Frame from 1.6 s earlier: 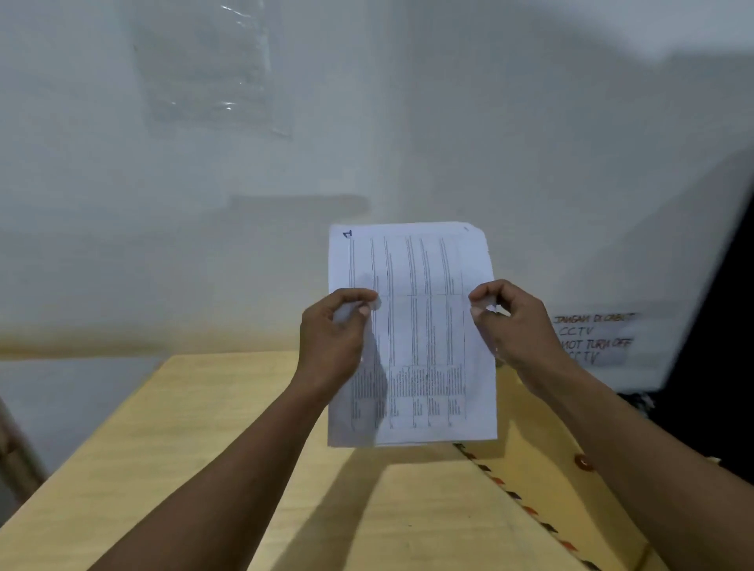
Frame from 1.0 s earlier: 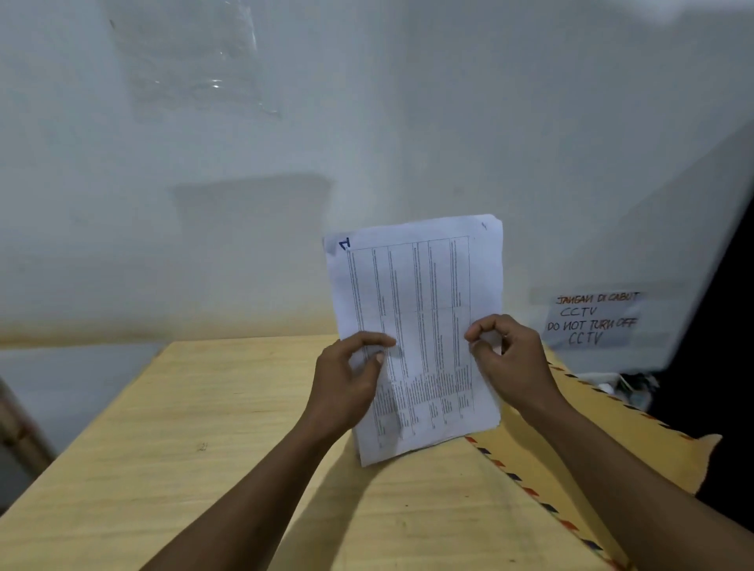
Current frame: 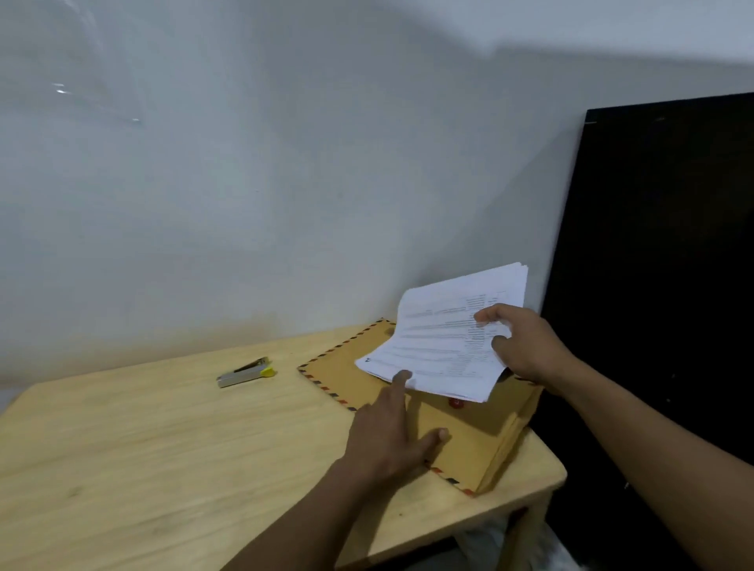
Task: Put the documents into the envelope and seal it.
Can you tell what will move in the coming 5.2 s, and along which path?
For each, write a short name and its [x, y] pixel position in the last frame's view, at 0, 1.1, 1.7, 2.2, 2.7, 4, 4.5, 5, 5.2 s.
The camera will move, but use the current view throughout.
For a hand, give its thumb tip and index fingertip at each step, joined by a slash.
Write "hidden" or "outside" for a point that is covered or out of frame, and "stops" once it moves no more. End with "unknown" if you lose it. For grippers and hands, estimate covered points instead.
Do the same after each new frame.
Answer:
stack of white printed documents: [450, 337] [580, 499] [587, 531] [613, 528] [602, 505] [452, 469] [425, 482] [411, 469] hidden
large yellow string-tie envelope: [418, 406] [413, 458] [422, 457] [421, 457] [422, 455] [413, 449] [401, 447] stops
left hand: [449, 428]/[410, 371] [421, 488]/[400, 489] [404, 456]/[398, 468] [404, 455]/[399, 462] [404, 452]/[399, 462] [408, 461]/[403, 463] [387, 468]/[383, 473] [389, 474]/[386, 472] [379, 478]/[375, 475]
right hand: [501, 336]/[478, 318] [716, 516]/[686, 497] [731, 521]/[723, 525] outside/[741, 503] outside/[749, 456] [493, 469]/[496, 451] [458, 477]/[457, 470] [436, 480]/[431, 483] [440, 489]/[441, 484]

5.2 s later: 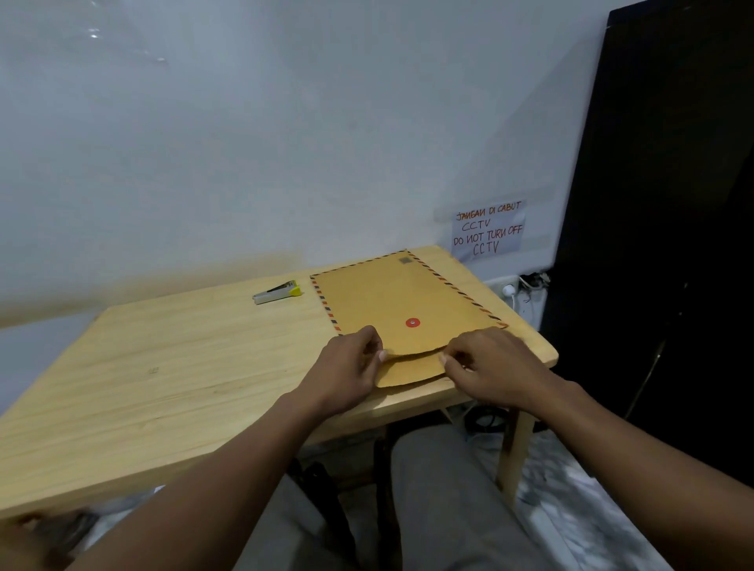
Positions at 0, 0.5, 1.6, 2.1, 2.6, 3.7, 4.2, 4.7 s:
large yellow string-tie envelope: [398, 304] [390, 305] [378, 303] [382, 305] [383, 306] [380, 305] stops
left hand: [388, 353]/[385, 352] [370, 354]/[363, 363] [367, 361]/[370, 352] [385, 363]/[369, 353] [387, 362]/[369, 354] [390, 356]/[391, 329] [390, 352]/[387, 330] [377, 357]/[370, 341]
right hand: [439, 358]/[442, 361] [416, 358]/[415, 346] [395, 308]/[399, 320] [395, 318]/[403, 314] [378, 300]/[384, 292] [408, 316]/[414, 314] [425, 349]/[424, 354] [393, 355]/[395, 363]

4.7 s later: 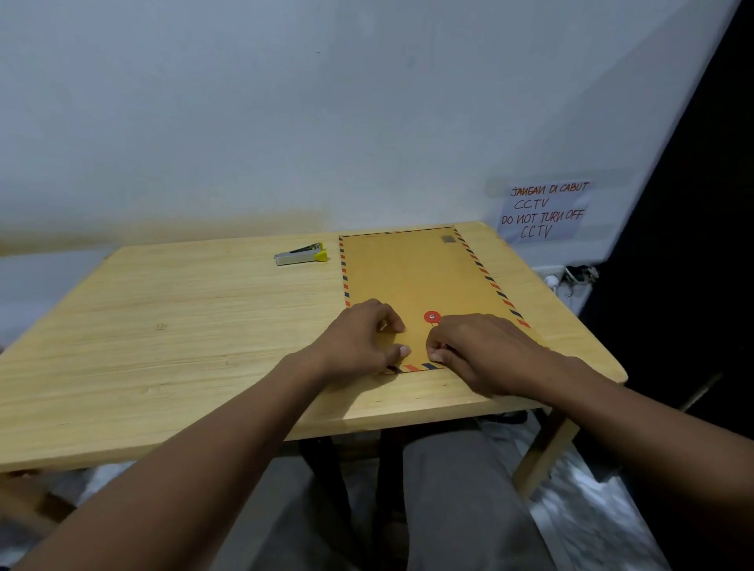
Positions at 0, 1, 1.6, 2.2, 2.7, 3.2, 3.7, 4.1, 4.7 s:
large yellow string-tie envelope: [418, 288] [417, 287] [417, 285] [416, 286] [415, 288] [413, 289] [412, 289] [424, 280] [454, 296]
left hand: [410, 348]/[403, 327] [421, 361]/[429, 323] [419, 355]/[449, 338] [418, 358]/[436, 334] [422, 360]/[427, 335] [421, 362]/[417, 328] [418, 367]/[409, 335] [385, 344]/[385, 339] [342, 306]/[349, 293]
right hand: [431, 351]/[433, 360] [438, 304]/[443, 304] [410, 303]/[415, 302] [443, 304]/[449, 305] [471, 357]/[470, 357] [427, 348]/[426, 353] [460, 343]/[462, 332] [495, 336]/[493, 337] [442, 365]/[423, 334]

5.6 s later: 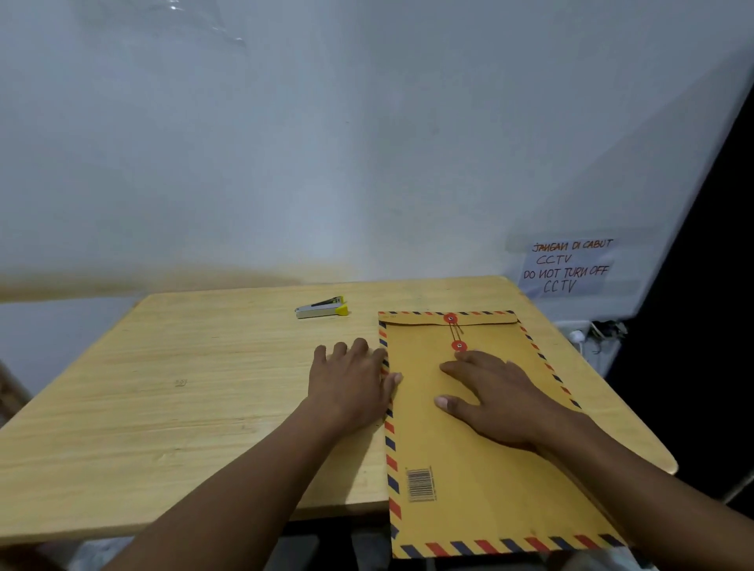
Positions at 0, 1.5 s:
large yellow string-tie envelope: [474, 406] [358, 341]
gray and yellow stapler: [322, 308] [256, 335]
left hand: [398, 372]/[382, 351] [264, 340]/[247, 331]
right hand: [439, 395]/[439, 360] [328, 334]/[339, 314]

